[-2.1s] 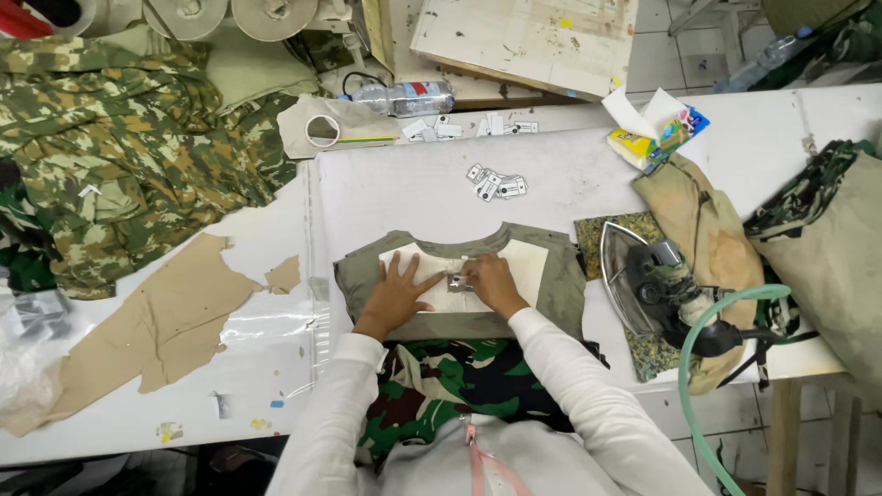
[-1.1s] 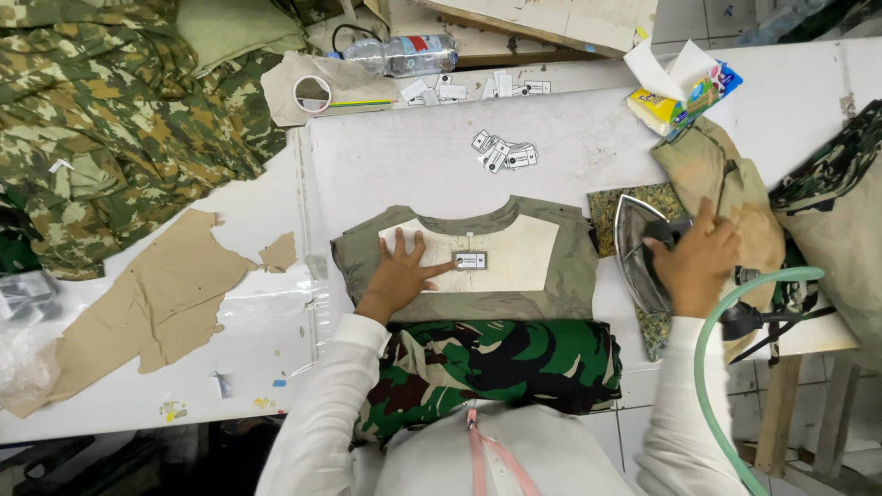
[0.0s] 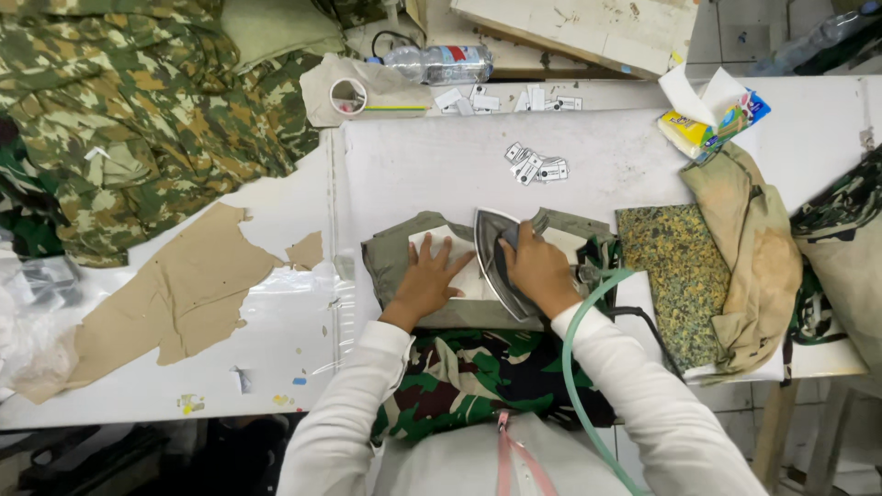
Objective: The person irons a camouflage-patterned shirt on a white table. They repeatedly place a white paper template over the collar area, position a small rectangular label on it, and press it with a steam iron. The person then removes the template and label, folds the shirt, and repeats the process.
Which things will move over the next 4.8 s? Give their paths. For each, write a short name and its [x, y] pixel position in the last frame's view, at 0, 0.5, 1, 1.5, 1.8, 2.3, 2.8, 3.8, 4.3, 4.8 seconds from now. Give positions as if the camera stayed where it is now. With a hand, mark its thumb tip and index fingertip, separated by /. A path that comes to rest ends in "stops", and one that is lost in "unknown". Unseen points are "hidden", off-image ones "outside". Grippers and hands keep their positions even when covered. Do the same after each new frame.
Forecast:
steam iron with green hose: [510, 262] [549, 269] [517, 298] [673, 271] [701, 278] stops
white paper template: [469, 267] [481, 269] [361, 236] [395, 169] stops
camouflage shirt panel: [485, 369] [485, 369] [485, 369] [485, 369] [512, 378] [502, 372] [500, 366] [502, 374] [505, 282] [499, 284]
left hand: [464, 292]/[475, 255] [438, 271]/[399, 237] [334, 292]/[295, 293] [383, 258]/[354, 250] [457, 398]/[453, 352] [424, 366]/[426, 371] [453, 420]/[459, 391] [422, 399]/[430, 408] [434, 246]/[427, 239] [485, 278]/[487, 249]
right hand: [504, 245]/[525, 233] [550, 249]/[574, 237] [509, 308]/[513, 285] [674, 247]/[702, 242] [642, 295]/[672, 271] [579, 379]/[575, 384] [573, 374]/[570, 382] [635, 423]/[617, 410] [606, 249]/[595, 239] [573, 224]/[567, 223]

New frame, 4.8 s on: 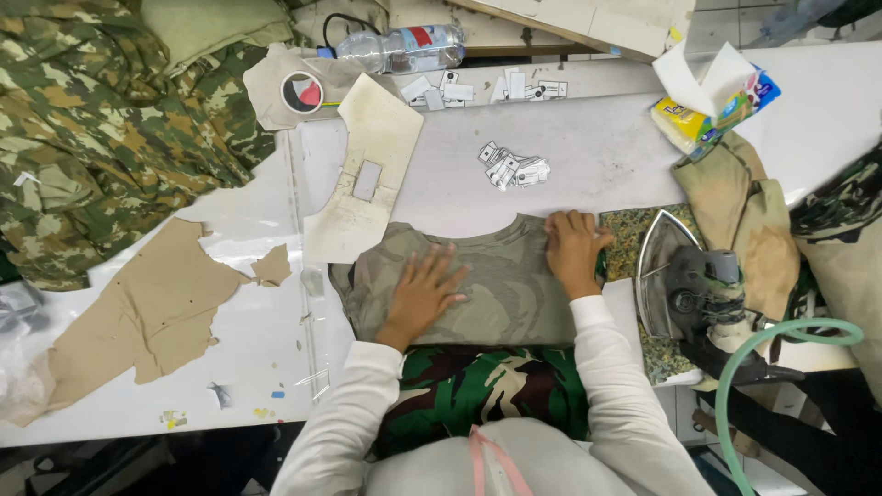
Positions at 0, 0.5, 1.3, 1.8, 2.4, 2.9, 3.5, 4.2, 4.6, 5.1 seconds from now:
white paper template: [364, 179] [364, 179] [364, 179] [364, 179] [362, 203] [467, 286] [473, 273] stops
left hand: [461, 294]/[463, 261] [412, 276]/[386, 243] [403, 272]/[374, 244] [390, 266]/[359, 244] [328, 255]/[308, 246] [407, 286]/[391, 260] [438, 290]/[422, 252] [433, 283]/[430, 248] stops
right hand: [557, 230]/[549, 230] [528, 249]/[544, 215] [534, 224]/[535, 226] [413, 224]/[415, 227] [594, 243]/[603, 237] [519, 297]/[527, 265] [516, 270]/[526, 242] stops

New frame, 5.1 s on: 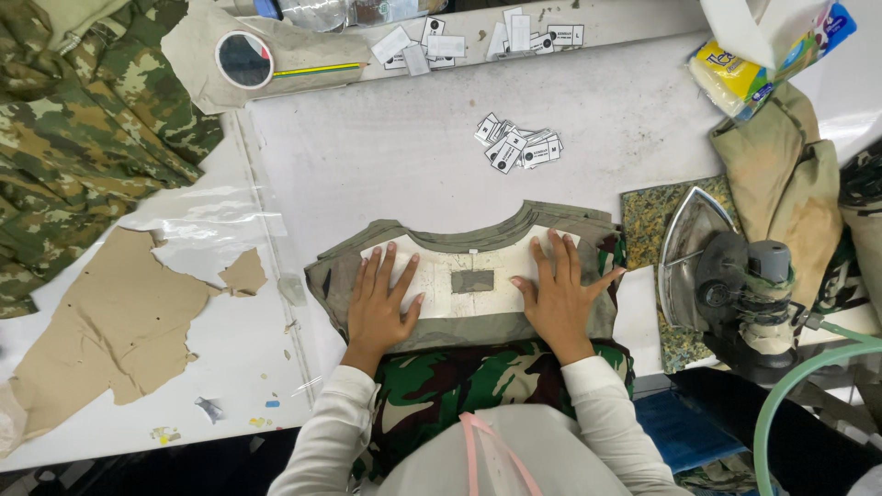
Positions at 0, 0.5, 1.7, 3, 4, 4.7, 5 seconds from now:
left hand: [422, 294]/[418, 258] [431, 299]/[419, 260] [436, 314]/[428, 268] [432, 319]/[430, 271] stops
right hand: [515, 272]/[533, 241] [515, 276]/[533, 245] [514, 282]/[531, 248] [511, 286]/[527, 251] [513, 282]/[526, 249] [495, 159]/[487, 137] [492, 161]/[484, 147]

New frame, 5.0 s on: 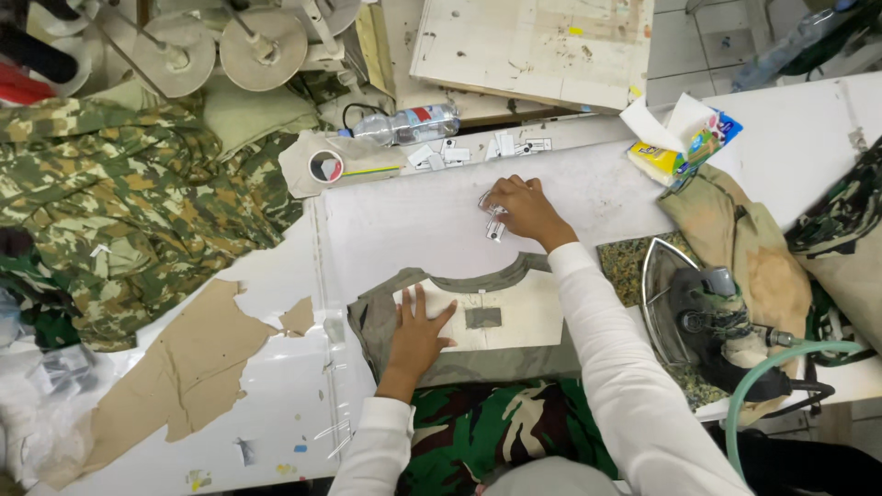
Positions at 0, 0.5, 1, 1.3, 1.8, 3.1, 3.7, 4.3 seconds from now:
steam iron with green hose: [692, 311] [692, 311] [692, 311] [692, 311] [692, 311] [690, 313] [511, 325] [504, 327]
white paper template: [482, 317] [481, 315] [481, 315] [481, 317] [480, 318] [485, 317] [459, 317] [458, 312]
left hand: [455, 342]/[455, 303] [454, 343]/[454, 303] [451, 346]/[454, 306] [451, 349]/[452, 309] [454, 350]/[465, 311] [455, 345]/[470, 316] [456, 347]/[470, 320] [428, 322]/[384, 298]
right hand: [496, 221]/[489, 211] [497, 232]/[491, 227] [480, 226]/[470, 205] [478, 229]/[473, 216] [490, 318]/[488, 317] [699, 289]/[729, 274] [504, 337]/[515, 299] [490, 303]/[508, 290]

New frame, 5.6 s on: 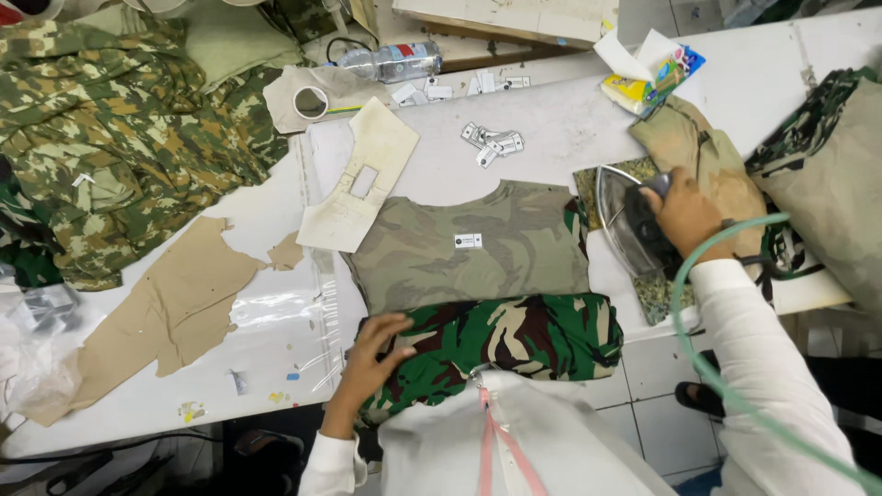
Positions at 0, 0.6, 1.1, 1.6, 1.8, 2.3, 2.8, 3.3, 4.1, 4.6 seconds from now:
white paper template: [360, 180] [360, 180] [360, 180] [360, 180] [360, 180] [360, 180] [351, 183] [476, 226] [469, 241] [468, 240]
camouflage shirt panel: [485, 336] [488, 336] [488, 287] [467, 252] [461, 248] [446, 253] [468, 264] stops
left hand: [408, 344]/[406, 314] [498, 358]/[478, 328] [379, 298]/[389, 286] [379, 225]/[375, 220] [375, 223]/[377, 207] [420, 265]/[400, 228] [298, 216]/[289, 228] [378, 220]/[375, 209] [443, 250]/[433, 219] [448, 261]/[437, 229]
right hand: [636, 193]/[669, 174] [566, 302]/[563, 311] [605, 272]/[585, 260] [535, 207]/[533, 199] [516, 202]/[518, 197] [454, 270]/[435, 250] [446, 291]/[430, 290] [601, 201]/[630, 187] [504, 232]/[504, 208] [504, 231]/[510, 208]

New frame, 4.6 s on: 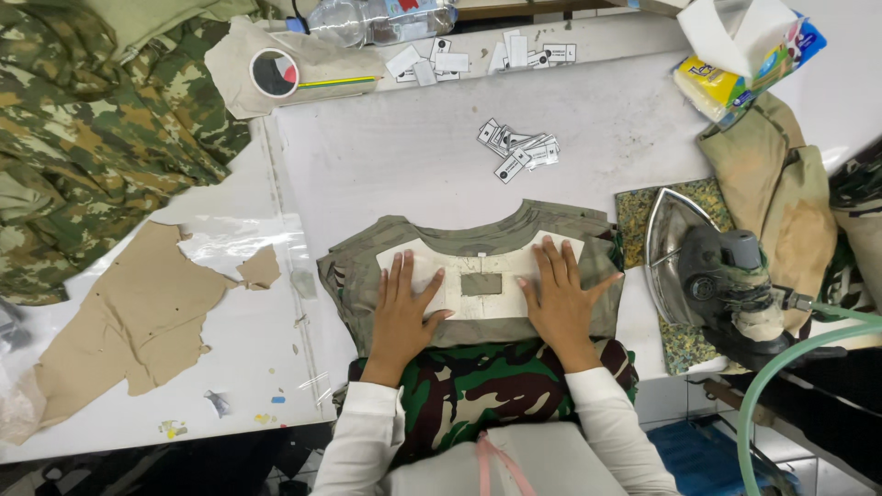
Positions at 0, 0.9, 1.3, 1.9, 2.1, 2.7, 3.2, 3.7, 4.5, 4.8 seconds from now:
small rectangular label: hidden hidden hidden hidden hidden hidden hidden [484, 240] [476, 286] [478, 285]
left hand: [454, 312]/[442, 270] [451, 308]/[443, 266] [452, 310]/[442, 267] [448, 310]/[440, 267] [449, 310]/[440, 267] [449, 312]/[442, 267] [444, 314]/[444, 267] [440, 315]/[443, 271] [445, 321]/[460, 289] [445, 315]/[461, 284]
right hand: [524, 278]/[533, 248] [518, 276]/[531, 244] [517, 277]/[529, 244] [513, 279]/[529, 244] [513, 278]/[527, 244] [515, 282]/[530, 248] [515, 245]/[528, 223] [488, 236]/[485, 236] [479, 282]/[499, 268] [637, 258]/[725, 229]

